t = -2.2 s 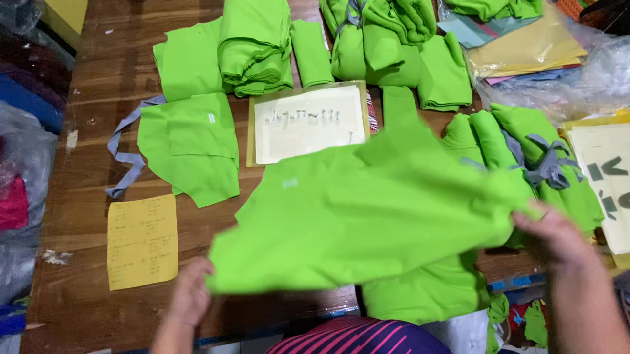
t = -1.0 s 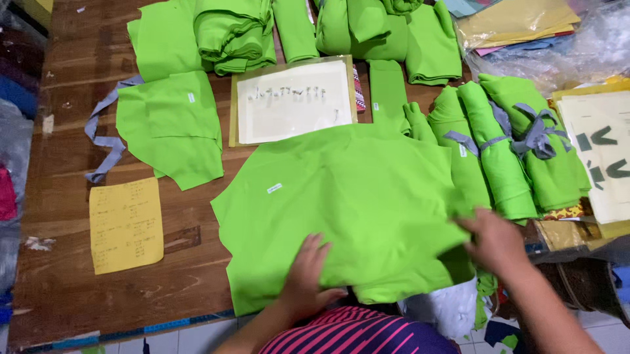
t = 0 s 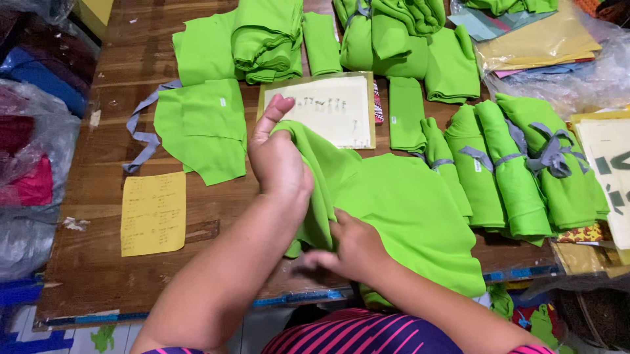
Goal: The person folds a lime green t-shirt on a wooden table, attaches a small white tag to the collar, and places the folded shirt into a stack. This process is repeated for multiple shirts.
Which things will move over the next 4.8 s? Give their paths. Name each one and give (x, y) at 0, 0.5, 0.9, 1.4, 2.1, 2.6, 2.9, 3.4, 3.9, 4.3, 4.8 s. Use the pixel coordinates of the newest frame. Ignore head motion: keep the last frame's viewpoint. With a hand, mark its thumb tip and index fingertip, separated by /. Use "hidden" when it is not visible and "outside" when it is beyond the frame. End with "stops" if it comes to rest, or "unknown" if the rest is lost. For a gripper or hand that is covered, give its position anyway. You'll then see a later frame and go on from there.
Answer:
lime green shirt panel with white tag: (317, 182) (300, 158) (233, 164) (274, 209) (286, 227) (276, 226) (284, 228) (264, 165) (277, 195) (245, 217) (181, 109)
left hand: (293, 144)/(287, 107) (197, 102)/(213, 90) (152, 70)/(171, 61) (339, 259)/(349, 241) (246, 223)/(223, 214) (258, 242)/(235, 221) (282, 210)/(299, 197) (217, 223)/(227, 206) (275, 211)/(271, 206) (265, 245)/(279, 235) (174, 122)/(178, 111)
right hand: (311, 265)/(331, 233) (379, 122)/(380, 116) (274, 221)/(259, 169) (307, 314)/(305, 317) (315, 206)/(314, 180) (326, 240)/(321, 211) (314, 225)/(291, 210) (348, 204)/(334, 200) (319, 186)/(310, 171) (288, 235)/(281, 222) (280, 183)/(280, 165)

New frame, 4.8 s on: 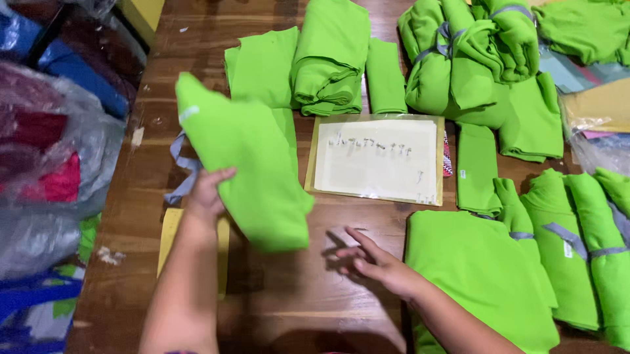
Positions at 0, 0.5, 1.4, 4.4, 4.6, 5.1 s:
lime green shirt panel with white tag: (248, 165) (256, 151) (258, 157) stops
stack of lime green shirt panels: (477, 280) (477, 280) (470, 316) (397, 277) (395, 289) (386, 288)
left hand: (236, 176)/(238, 158) (259, 183)/(232, 169) (402, 337)/(410, 321) (314, 293)/(302, 270) (333, 309)/(332, 283) outside/(334, 324)
right hand: (356, 268)/(348, 234) (486, 298)/(512, 284) (468, 352)/(468, 313) (464, 279)/(476, 256) (365, 304)/(347, 266) (383, 275)/(362, 252)

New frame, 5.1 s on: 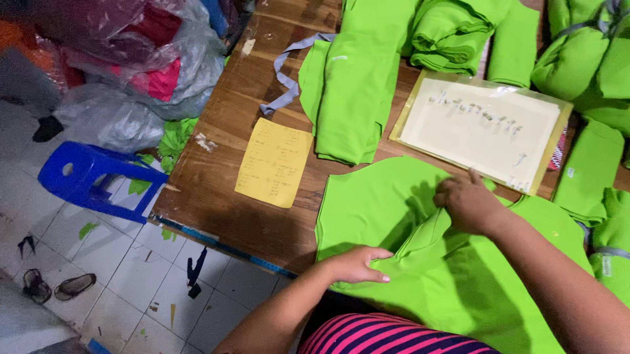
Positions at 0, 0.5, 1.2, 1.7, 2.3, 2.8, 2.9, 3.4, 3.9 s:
stack of lime green shirt panels: (448, 251) (450, 255) (483, 254) (485, 255) (462, 249) (443, 246) (444, 243) stops
left hand: (389, 283)/(391, 260) (455, 268)/(450, 236) (510, 242)/(482, 215) (457, 219)/(465, 194) (417, 166)/(407, 152) (407, 169)/(408, 158) stops
right hand: (452, 236)/(436, 209) (483, 227)/(477, 213) (479, 245)/(491, 226) (481, 191)/(487, 186) (463, 327)/(463, 326) (542, 173)/(540, 167) (548, 175)/(547, 171) (520, 200)/(532, 193) (517, 151)/(525, 137)

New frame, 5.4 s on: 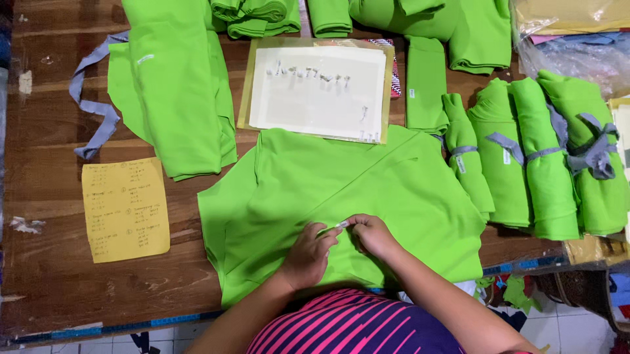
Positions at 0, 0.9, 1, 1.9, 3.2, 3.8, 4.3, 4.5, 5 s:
stack of lime green shirt panels: (343, 211) (343, 211) (343, 211) (343, 211) (336, 207) (337, 206) (339, 209) (339, 205) (321, 200)
small white tag: hidden (344, 80) (345, 80) (300, 175) (299, 156) (302, 160) hidden hidden hidden
left hand: (327, 255)/(335, 249) (304, 202)/(290, 169) (300, 200)/(284, 164) (270, 176)/(258, 158) (299, 163)/(302, 161) (305, 165)/(308, 167) (260, 142)/(265, 146) (262, 143)/(265, 147) (294, 183)/(275, 153)
right hand: (355, 235)/(345, 232) (356, 109)/(358, 101) (352, 90)/(354, 76) (308, 175)/(306, 179) (301, 162)/(309, 155) (308, 166)/(313, 162) (341, 213)/(349, 218) (352, 265)/(356, 268) (341, 84)/(338, 78)

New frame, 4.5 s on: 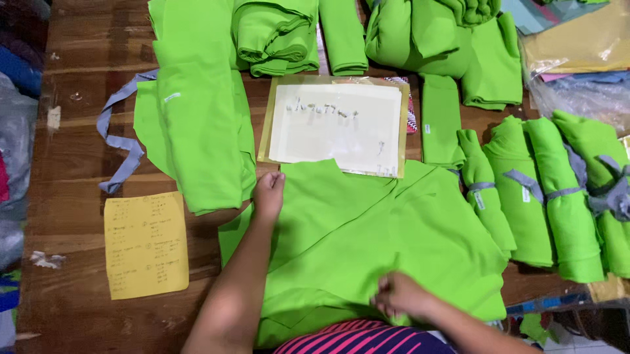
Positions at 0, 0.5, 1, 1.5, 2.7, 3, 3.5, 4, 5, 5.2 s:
stack of lime green shirt panels: (362, 246) (347, 243) (347, 243) (362, 253) (356, 247) stops
small white tag: (355, 118) (355, 114) (357, 176) (367, 248) (352, 257) stops
small white tag: hidden hidden hidden hidden (344, 116) (346, 114) (313, 215) (309, 223) (298, 245) (298, 245)
left hand: (282, 180)/(285, 182) (315, 220)/(297, 191) (353, 267)/(348, 237) (346, 299)/(352, 265) (337, 283)/(350, 278) (339, 281)/(347, 275) (312, 256)/(317, 247) (310, 251)/(313, 239) (262, 257)/(258, 253) (262, 261)/(260, 262)
right hand: (374, 305)/(378, 308) (359, 121)/(356, 115) (362, 178)/(361, 180) (372, 246)/(369, 252) (354, 129)/(355, 117) (354, 115)/(348, 120) (325, 218)/(320, 219) (315, 221)/(316, 220) (282, 251)/(279, 248) (282, 251)/(281, 247)

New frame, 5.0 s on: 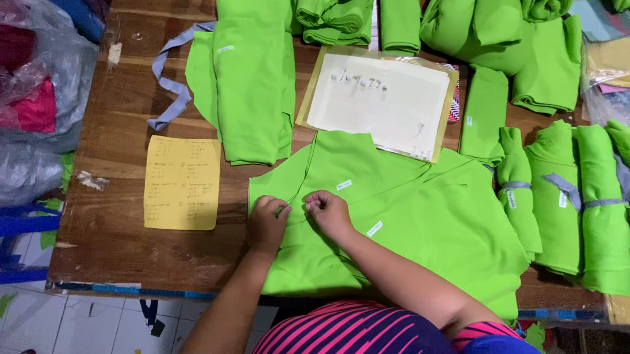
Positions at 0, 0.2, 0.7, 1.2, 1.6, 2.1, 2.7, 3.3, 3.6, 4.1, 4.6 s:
stack of lime green shirt panels: (386, 218) (386, 218) (386, 218) (386, 218) (386, 218) (386, 222) (384, 223) (387, 232) (388, 227) (388, 224) (394, 230)
left hand: (289, 213)/(286, 208) (290, 216)/(287, 215) (286, 215)/(282, 210) (283, 213)/(279, 215) (282, 216)/(279, 216) (297, 225)/(294, 227) (294, 216)/(296, 218) (331, 203)/(316, 206) (366, 223)/(358, 211) (357, 293)/(371, 245) (356, 274)/(385, 250)
right hand: (308, 211)/(306, 207) (308, 212)/(307, 208) (307, 213)/(306, 210) (307, 214)/(306, 210) (307, 214)/(306, 210) (299, 220)/(299, 219) (300, 223)/(301, 223) (300, 245)/(299, 244) (387, 221)/(377, 214) (418, 261)/(423, 259) (386, 280)/(389, 268)

